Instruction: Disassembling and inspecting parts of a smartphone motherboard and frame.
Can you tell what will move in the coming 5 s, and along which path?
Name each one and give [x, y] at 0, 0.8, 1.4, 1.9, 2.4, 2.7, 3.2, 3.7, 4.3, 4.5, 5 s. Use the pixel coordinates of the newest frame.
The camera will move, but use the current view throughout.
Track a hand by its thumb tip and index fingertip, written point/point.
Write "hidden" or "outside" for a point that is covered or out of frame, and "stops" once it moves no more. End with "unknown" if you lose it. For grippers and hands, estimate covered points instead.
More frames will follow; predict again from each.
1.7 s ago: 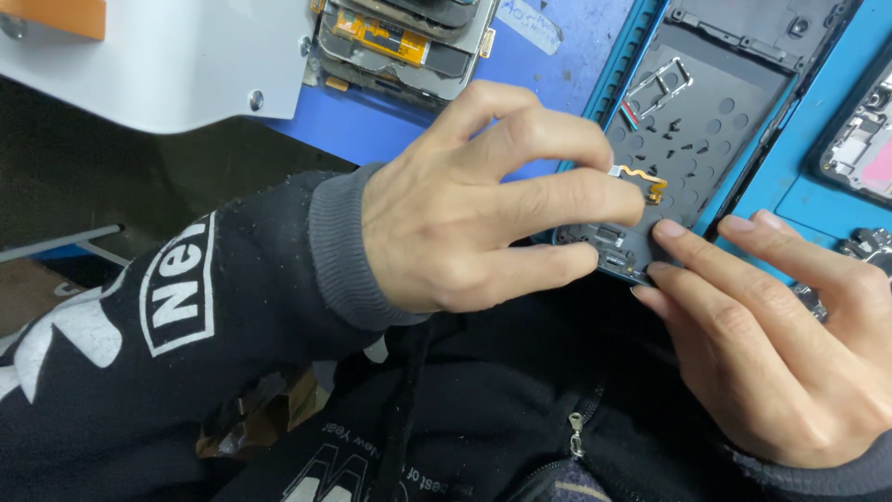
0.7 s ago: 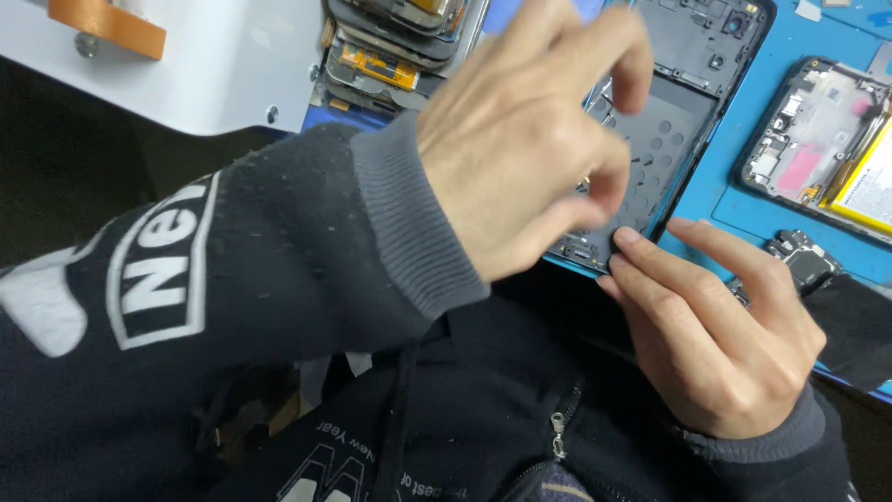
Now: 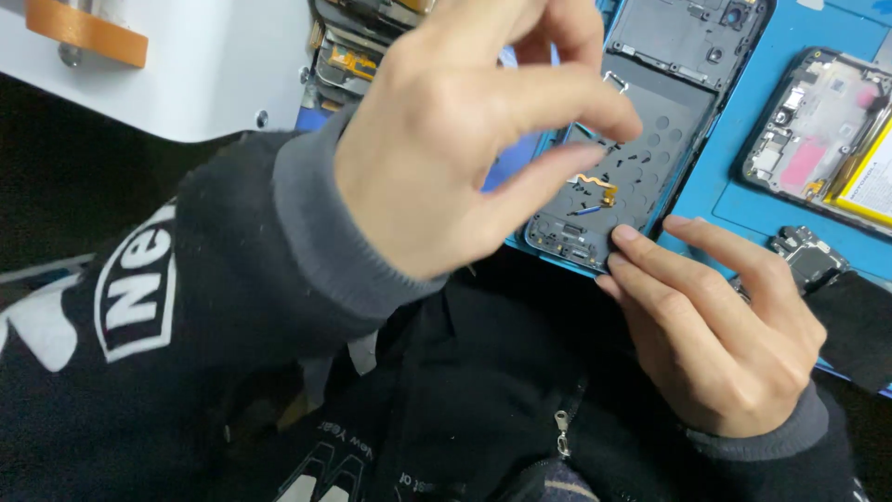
blue-edged phone frame with camera lenses: [652, 119] [652, 119] [652, 119] [652, 119] [652, 119] [652, 119] [653, 118] [734, 114] [828, 197] [856, 163] [812, 139]
left hand: [551, 157]/[581, 139] [538, 271]/[563, 254] [553, 265]/[544, 257] [560, 274]/[550, 264] [560, 274]/[587, 235] [555, 268]/[570, 226] [517, 245]/[518, 134] [442, 180]/[485, 114] [498, 93]/outside [498, 80]/outside [592, 58]/outside
right hand: [618, 274]/[622, 253] [623, 265]/[626, 250] [617, 268]/[627, 254] [617, 271]/[627, 256] [614, 271]/[623, 254] [615, 269]/[624, 255] [648, 276]/[655, 257] [756, 312]/[775, 301] outside outside outside

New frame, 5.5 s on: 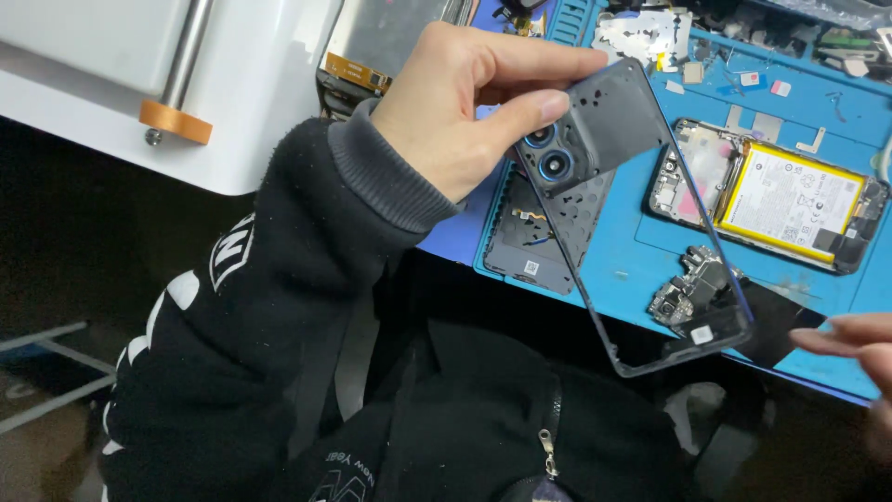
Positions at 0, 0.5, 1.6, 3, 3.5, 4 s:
blue-edged phone frame with camera lenses: [631, 212] [605, 181] [621, 146] [390, 26] [378, 59] [378, 59]
left hand: [558, 98]/[600, 48] [607, 46]/[633, 17] [596, 62]/[589, 73] [372, 217]/[379, 157] [401, 311]/[387, 256] [551, 381]/[570, 362]
right hand: [868, 340]/[839, 318] [669, 213]/[658, 189] [663, 189]/[663, 183] [440, 31]/[454, 37] [553, 50]/[557, 73] [878, 391]/[856, 386]

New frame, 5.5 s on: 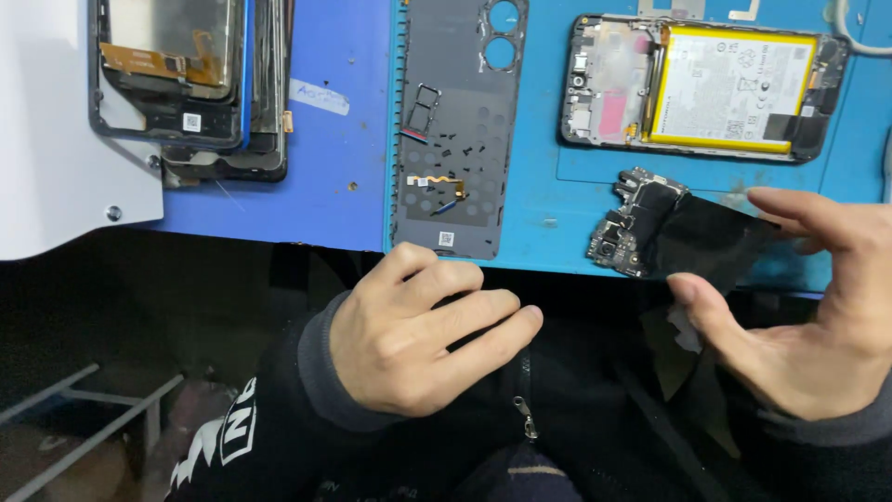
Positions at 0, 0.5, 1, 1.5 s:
motherboard with black film flap: [643, 224] [643, 228] [683, 257] [730, 274]
left hand: [486, 343]/[526, 308] [506, 298]/[541, 266] [645, 287]/[694, 237] [690, 284]/[716, 258]
right hand: [683, 278]/[773, 198] [703, 284]/[668, 257] [721, 270]/[722, 254] [713, 284]/[749, 234]

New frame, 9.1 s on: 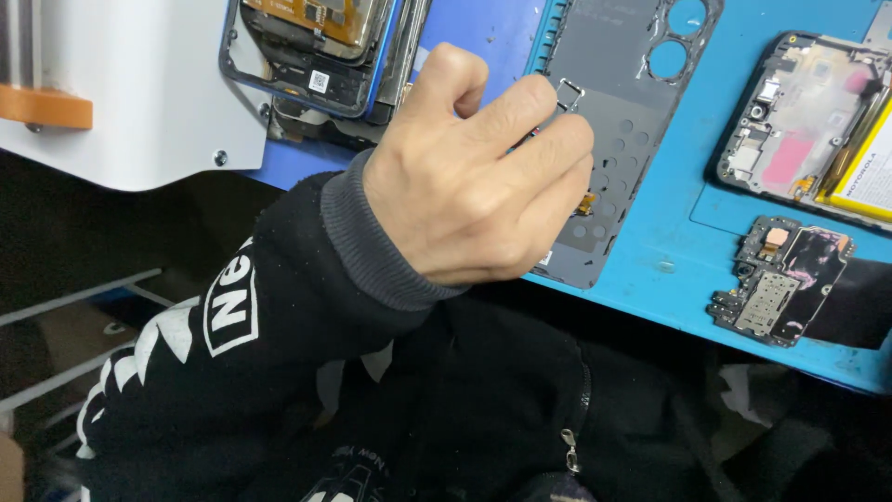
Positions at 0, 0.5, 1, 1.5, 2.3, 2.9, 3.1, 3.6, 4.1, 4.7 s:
left hand: [521, 170]/[524, 167] [510, 149]/[530, 138] [621, 247]/[638, 216] [803, 301]/[774, 311] [841, 282]/[852, 272] [831, 282]/[806, 261] [822, 276]/[790, 262] [804, 281]/[780, 277] [678, 306]/[698, 287] [674, 364]/[696, 336]

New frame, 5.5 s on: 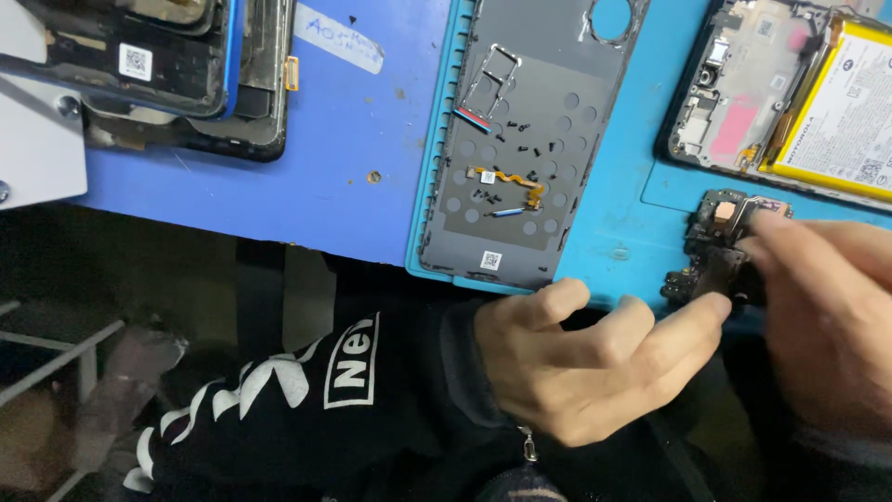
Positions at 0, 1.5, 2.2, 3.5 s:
left hand: [643, 355]/[679, 325] [732, 313]/[718, 205] [728, 309]/[723, 212] [617, 417]/[611, 420]
right hand: [765, 260]/[768, 242] [758, 269]/[765, 236] [765, 262]/[778, 233] outside

